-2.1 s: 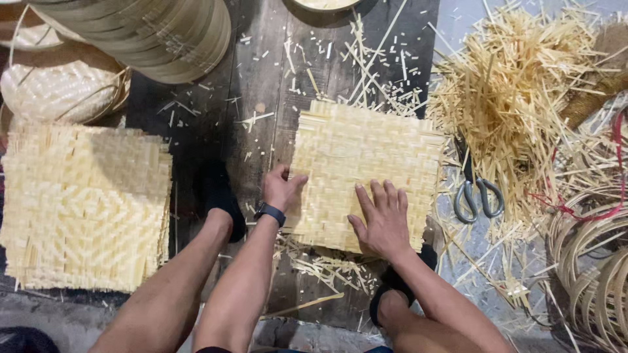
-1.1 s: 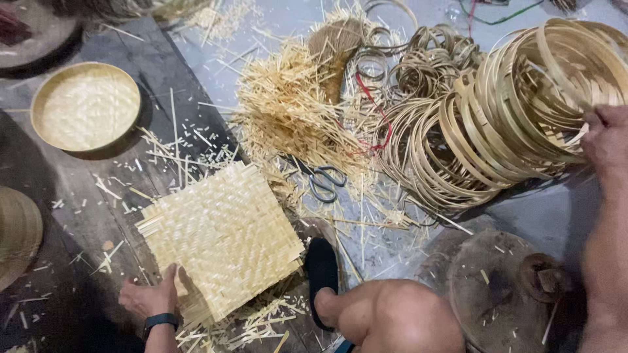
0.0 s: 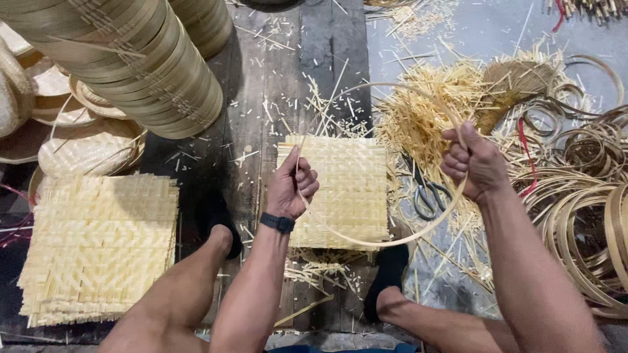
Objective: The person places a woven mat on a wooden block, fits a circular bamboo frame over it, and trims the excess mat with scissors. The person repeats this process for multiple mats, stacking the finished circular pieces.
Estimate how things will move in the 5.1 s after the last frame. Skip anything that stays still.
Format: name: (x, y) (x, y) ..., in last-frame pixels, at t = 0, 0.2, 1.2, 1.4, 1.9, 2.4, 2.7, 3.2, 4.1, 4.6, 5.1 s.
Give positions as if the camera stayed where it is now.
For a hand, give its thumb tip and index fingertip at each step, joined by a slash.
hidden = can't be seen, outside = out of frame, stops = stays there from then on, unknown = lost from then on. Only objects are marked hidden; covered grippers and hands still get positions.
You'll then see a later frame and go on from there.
woven bamboo mat: (334, 193) (334, 193) (334, 193) (334, 193) (334, 193) (334, 193) (334, 193) (334, 193) (334, 193) (338, 180) (333, 188)
circular bamboo frame: (381, 164) (373, 209) (357, 180) (358, 178) (336, 173) (333, 198) (335, 199) (335, 199) (334, 197) (337, 187) (333, 192)
left hand: (293, 147)/(301, 165) (301, 149)/(315, 162) (276, 157)/(293, 168) (281, 164)/(291, 180) (267, 171)/(272, 177) (285, 205)/(281, 199) (287, 207)/(282, 201) (289, 208)/(284, 205) (298, 179)/(292, 169) (327, 149)/(327, 147) (327, 150)/(319, 162)
right hand: (469, 121)/(445, 138) (428, 141)/(419, 141) (438, 148)/(416, 158) (438, 149)/(419, 159) (394, 179)/(395, 174) (381, 200)/(385, 197) (383, 200)/(388, 197) (384, 201)/(388, 198) (325, 227)/(337, 190) (317, 227)/(318, 199) (342, 144)/(343, 151)

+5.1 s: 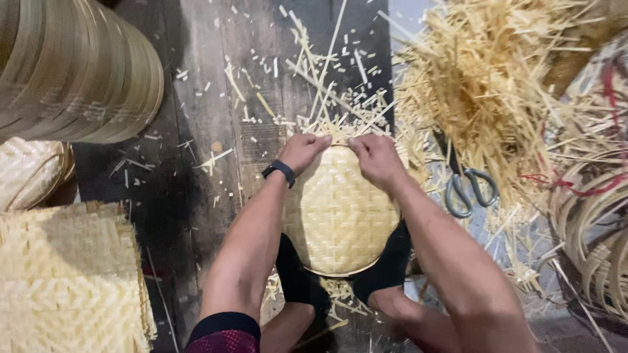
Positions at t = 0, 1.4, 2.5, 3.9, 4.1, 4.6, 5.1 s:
woven bamboo mat: (341, 209) (342, 203) (310, 206) (340, 233) (339, 226) (335, 222) (336, 220)
circular bamboo frame: (341, 209) (340, 209) (312, 211) (342, 234) (341, 229) (337, 224) (337, 221)
round wooden block: hidden hidden hidden (341, 232) (341, 227) (334, 223) (336, 217)
metal scissors: (462, 179) (462, 179) (462, 179) (462, 179) (462, 179) (443, 180) (438, 238)
left hand: (329, 137)/(318, 151) (289, 160)/(288, 164) (240, 188)/(251, 190) (316, 240)/(303, 210) (321, 234)/(310, 205) (374, 222)/(345, 184) (371, 229)/(362, 191)
right hand: (353, 141)/(355, 148) (323, 265)/(324, 229) (380, 199)/(386, 191) (359, 229)/(355, 198) (362, 224)/(364, 197) (445, 210)/(464, 195) (432, 250)/(445, 239)

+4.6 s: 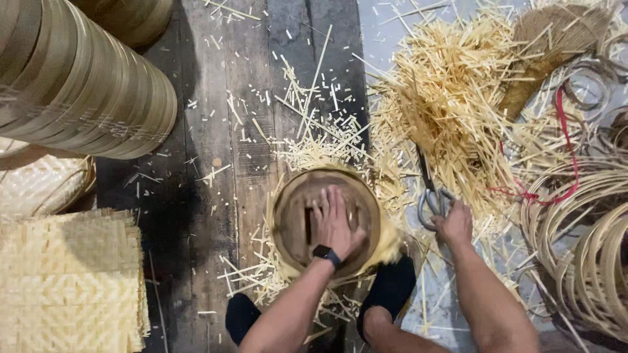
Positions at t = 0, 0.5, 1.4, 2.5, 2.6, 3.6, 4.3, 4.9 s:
woven bamboo mat: (327, 224) (327, 221) (321, 223) (314, 223) (313, 223) (310, 228) (312, 224) (313, 224)
circular bamboo frame: (327, 224) (326, 220) (321, 221) (314, 223) stops
metal scissors: (431, 191) (424, 242) (396, 211) (371, 197) (372, 200) (381, 206) (367, 198) (377, 201)
left hand: (360, 222)/(333, 187) (357, 229)/(348, 193) (347, 242)/(349, 205) (344, 244)/(322, 209) (341, 249)/(323, 211) (325, 248)/(321, 210) (347, 245)/(326, 203) (333, 259)/(333, 211)
right hand: (433, 219)/(451, 205) (419, 253)/(432, 244) (399, 217)/(410, 208) (377, 210)/(391, 196) (382, 212)/(392, 200) (388, 215)/(399, 208) (377, 207)/(392, 201) (387, 207)/(394, 201)

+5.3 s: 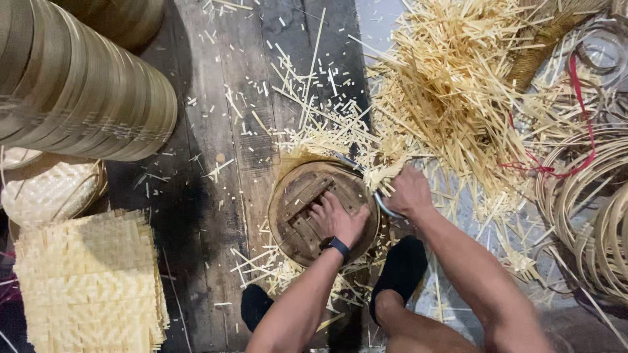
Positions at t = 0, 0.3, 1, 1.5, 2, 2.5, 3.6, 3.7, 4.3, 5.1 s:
woven bamboo mat: (324, 212) (322, 213) (325, 214) (326, 218) (324, 217) (324, 223) (321, 225) (321, 225) (329, 221) (334, 198)
circular bamboo frame: (324, 213) (322, 216) (325, 216) (326, 218) (324, 217) (324, 223) (321, 225) (321, 225) (329, 221) (334, 198)
round wooden block: (325, 213) (322, 215) (324, 214) (326, 217) (324, 217) (324, 223) (327, 222) (327, 222) (327, 222) (333, 201)
metal scissors: (368, 179) (390, 195) (380, 187) (385, 188) (397, 198) (384, 192) (460, 157) stops
left hand: (366, 209)/(325, 190) (362, 229)/(332, 197) (354, 250)/(339, 207) (339, 259)/(344, 219) (325, 251)/(343, 226) (318, 252)/(336, 239) (362, 177)/(351, 170) (361, 173)/(348, 166) (289, 185)/(270, 178) (305, 244)/(304, 248)
right hand: (387, 197)/(400, 185) (400, 207)/(405, 195) (394, 194)/(402, 193) (400, 202)/(411, 195) (405, 200)/(409, 190) (393, 194)/(400, 186) (378, 212)/(380, 215) (378, 212)/(380, 215) (377, 230)/(382, 229) (384, 217)/(385, 216)

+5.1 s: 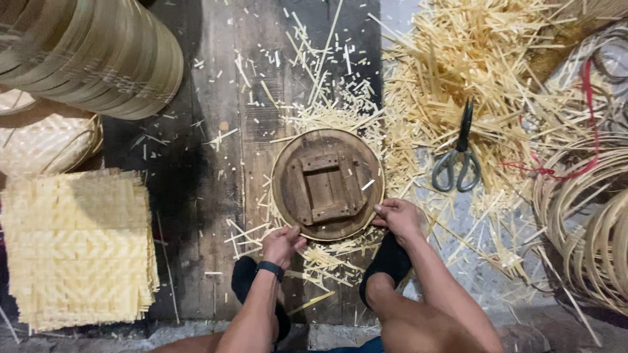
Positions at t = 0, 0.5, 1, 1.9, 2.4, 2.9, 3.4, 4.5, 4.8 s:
woven bamboo mat: (328, 184) (317, 182) (297, 157) outside stops
circular bamboo frame: (328, 184) (317, 183) (296, 158) outside stops
round wooden block: (327, 185) (320, 181) (364, 202) (356, 201) (304, 182) stops
woven bamboo mat: (78, 247) (78, 247) (78, 247) (78, 247) (78, 247) (98, 198) (102, 188) (84, 195) (233, 139)
small bunch of woven mats: hidden hidden hidden hidden hidden (71, 291) (146, 202) stops
left hand: (296, 227)/(294, 231) (286, 213)/(275, 220) (253, 184)/(251, 176) (309, 174)/(312, 182) (169, 206)/(130, 201) (132, 205)/(132, 202) (141, 189)/(138, 190) (104, 206)/(106, 206) (218, 249)/(223, 226)
right hand: (377, 206)/(378, 205) (360, 190)/(368, 176) (391, 193)/(374, 181) (404, 191)/(382, 184) (356, 202)/(350, 207) (358, 200)/(352, 209) (371, 201)/(364, 203) (380, 204)/(373, 206) (396, 186)/(385, 188)

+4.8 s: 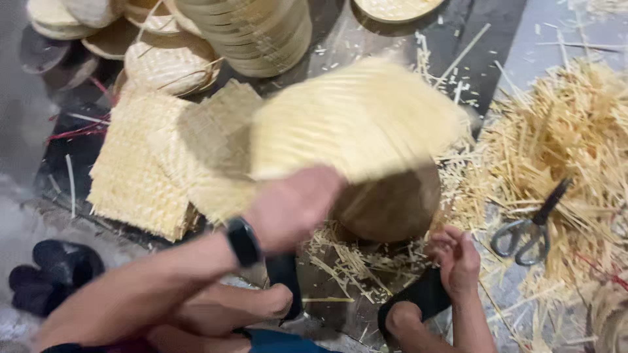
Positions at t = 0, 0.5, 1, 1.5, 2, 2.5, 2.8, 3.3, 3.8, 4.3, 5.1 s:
woven bamboo mat: (358, 123) (391, 195) (385, 198) (411, 216) (385, 193) (360, 184) (359, 176) (387, 189) stops
circular bamboo frame: hidden hidden hidden hidden hidden hidden outside outside (436, 185) (416, 172) (390, 186)
left hand: (317, 198)/(331, 182) (347, 221)/(341, 216) (334, 182)/(325, 175) (385, 239)/(387, 241) (334, 181)/(327, 174) (323, 175)/(308, 170) (324, 168)/(307, 152) (377, 136)/(386, 138) (347, 128)/(354, 148) (330, 142)/(336, 157) (338, 177)/(334, 171)
right hand: (459, 232)/(445, 230) (451, 218)/(445, 223) (413, 218)/(435, 200) (375, 227)/(382, 202) (373, 217)/(382, 191) outside outside outside (552, 195)/(568, 163) (509, 188)/(513, 167) (446, 199)/(453, 196)

